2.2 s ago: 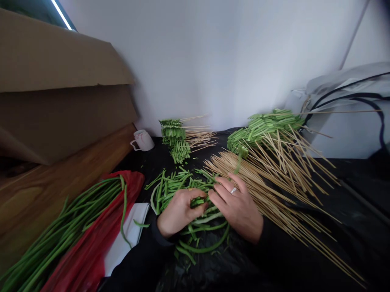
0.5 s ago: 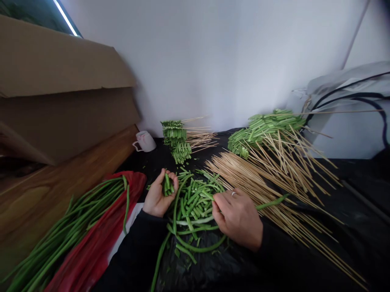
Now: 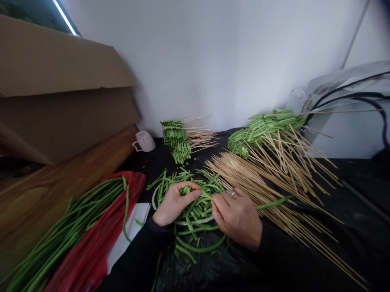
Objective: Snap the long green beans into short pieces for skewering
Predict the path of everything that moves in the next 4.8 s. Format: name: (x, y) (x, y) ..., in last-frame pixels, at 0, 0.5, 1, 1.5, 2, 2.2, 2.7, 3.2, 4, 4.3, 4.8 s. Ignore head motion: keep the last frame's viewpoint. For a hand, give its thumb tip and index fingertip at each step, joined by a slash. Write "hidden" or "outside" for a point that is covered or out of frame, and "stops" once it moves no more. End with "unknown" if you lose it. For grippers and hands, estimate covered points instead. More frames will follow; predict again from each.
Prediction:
long green bean: (258, 207) (257, 214) (244, 194) (253, 214) (214, 194) (213, 192) (215, 191) (211, 195) (207, 200) (206, 204) (209, 206)
left hand: (202, 192)/(202, 192) (205, 198)/(205, 202) (190, 186)/(191, 187) (198, 190)/(197, 190) (185, 175)/(182, 183) (184, 175)/(181, 176) (191, 182)/(189, 185) (203, 199)/(203, 194) (210, 206)/(208, 203) (213, 211)/(206, 212) (205, 200)/(204, 215)
right hand: (213, 202)/(215, 205) (210, 204)/(209, 203) (218, 210)/(212, 207) (212, 206)/(201, 187) (218, 195)/(213, 189) (220, 194)/(213, 185) (222, 193)/(216, 185) (213, 200)/(210, 188) (215, 205)/(215, 208) (213, 206)/(214, 211) (213, 206)/(209, 213)

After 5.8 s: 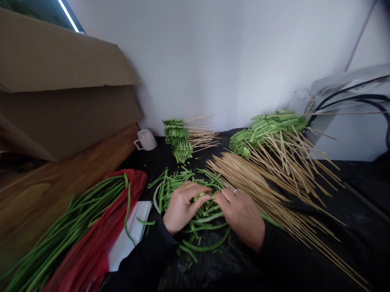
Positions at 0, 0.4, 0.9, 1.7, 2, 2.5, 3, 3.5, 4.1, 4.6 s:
long green bean: (238, 206) (253, 210) (210, 207) (219, 200) (218, 201) (212, 196) (211, 199) (212, 204) (213, 197) (210, 199)
left hand: (210, 197)/(211, 192) (215, 208)/(210, 205) (212, 207)/(208, 218) (210, 204)/(210, 194) (212, 198)/(208, 197) (206, 193)/(208, 190) (214, 205)/(212, 206) (214, 209)/(208, 216) (198, 186)/(198, 193) (205, 190)/(202, 189)
right hand: (221, 201)/(218, 203) (218, 204)/(217, 208) (212, 210)/(213, 222) (218, 203)/(212, 178) (215, 203)/(210, 180) (222, 199)/(217, 195) (219, 203)/(215, 206) (216, 205)/(215, 218) (213, 199)/(205, 191) (213, 201)/(209, 202)

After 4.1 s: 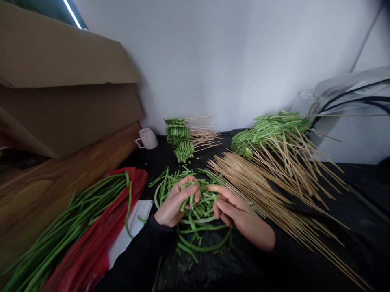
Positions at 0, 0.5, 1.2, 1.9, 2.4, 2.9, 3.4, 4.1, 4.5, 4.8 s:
long green bean: (214, 197) (211, 199) (211, 199) (213, 203) (213, 202) (214, 199) (221, 225) (227, 207) (225, 207) (223, 209)
left hand: (200, 186)/(199, 193) (206, 190)/(203, 189) (214, 207)/(213, 199) (214, 203)/(211, 211) (208, 199)/(205, 210) (211, 200)/(210, 201) (204, 196)/(205, 197) (183, 172)/(183, 165) (194, 181)/(203, 176) (215, 205)/(215, 196)
right hand: (215, 199)/(206, 191) (214, 201)/(210, 202) (218, 203)/(216, 201) (215, 204)/(217, 219) (212, 202)/(218, 219) (213, 198)/(217, 214) (209, 208)/(211, 227) (221, 191)/(217, 202) (218, 194)/(214, 199) (215, 198)/(213, 206)

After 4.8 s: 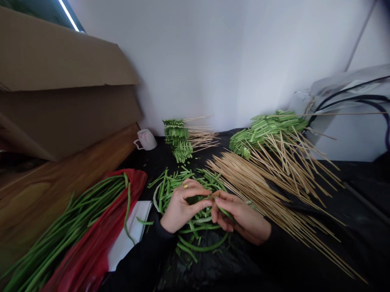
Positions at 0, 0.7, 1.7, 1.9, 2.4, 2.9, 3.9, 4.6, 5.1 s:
long green bean: (222, 208) (221, 206) (209, 197) (212, 200) (214, 203) (213, 202) (214, 202) hidden hidden
left hand: (214, 204)/(214, 195) (211, 202)/(212, 203) (207, 193)/(205, 195) (207, 195)/(206, 186) (214, 208)/(216, 200) (215, 207)/(214, 207) (193, 183)/(195, 183) (180, 172)/(185, 170) (183, 174)/(184, 179)
right hand: (213, 198)/(212, 205) (215, 192)/(217, 202) (219, 202)/(214, 204) (223, 205)/(219, 210) (222, 204)/(221, 209) (220, 207)/(219, 214) (215, 202)/(215, 214) (223, 194)/(215, 194) (224, 194)/(222, 195)

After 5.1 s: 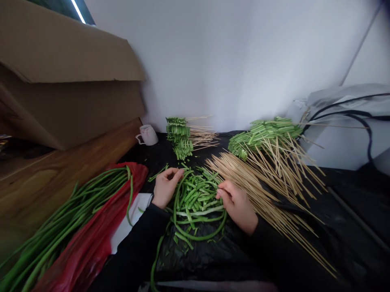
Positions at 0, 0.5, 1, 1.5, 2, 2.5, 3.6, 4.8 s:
pale whitish-green long bean: (202, 213) (202, 213) (202, 213) (202, 213) (202, 213) (192, 174) (187, 195) (223, 148)
pile of short green bean pieces: (196, 193) (196, 193) (196, 193) (196, 193) (196, 193) (193, 188) (183, 172) (183, 172)
left hand: (183, 170)/(183, 175) (184, 172)/(184, 173) (153, 212)/(157, 213) (150, 229)/(149, 243) (160, 230)/(161, 223) (188, 209)/(194, 188) (170, 214)/(172, 197) (203, 204)/(204, 207)
right hand: (220, 190)/(218, 191) (225, 184)/(222, 187) (226, 186)/(220, 183) (213, 235)/(202, 233) (235, 225)/(227, 219) (206, 179)/(202, 179) (198, 191)/(193, 194) (219, 149)/(217, 149)

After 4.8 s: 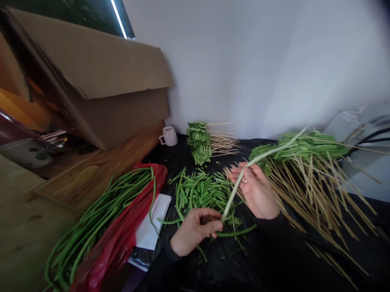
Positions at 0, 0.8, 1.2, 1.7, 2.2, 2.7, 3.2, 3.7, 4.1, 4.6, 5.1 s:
pale whitish-green long bean: (249, 165) (264, 168) (263, 179) (263, 184) (259, 185) (251, 189) (247, 192) (258, 201) (247, 191) (261, 202) (258, 202)
left hand: (224, 222)/(224, 223) (222, 197)/(224, 194) (214, 192)/(214, 194) (197, 179)/(197, 181) (215, 196)/(213, 192) (218, 200)/(218, 198) (209, 191)/(207, 194) (201, 184)/(201, 185) (216, 198)/(214, 200) (222, 207)/(217, 202) (211, 190)/(210, 195)
right hand: (245, 168)/(242, 166) (235, 183)/(233, 183) (232, 186)/(231, 185) (230, 188)/(229, 188) (222, 194)/(222, 195) (224, 192)/(225, 194) (224, 195)/(222, 195) (219, 200)/(217, 201) (225, 194)/(225, 192) (221, 197)/(224, 202) (225, 193)/(226, 197)

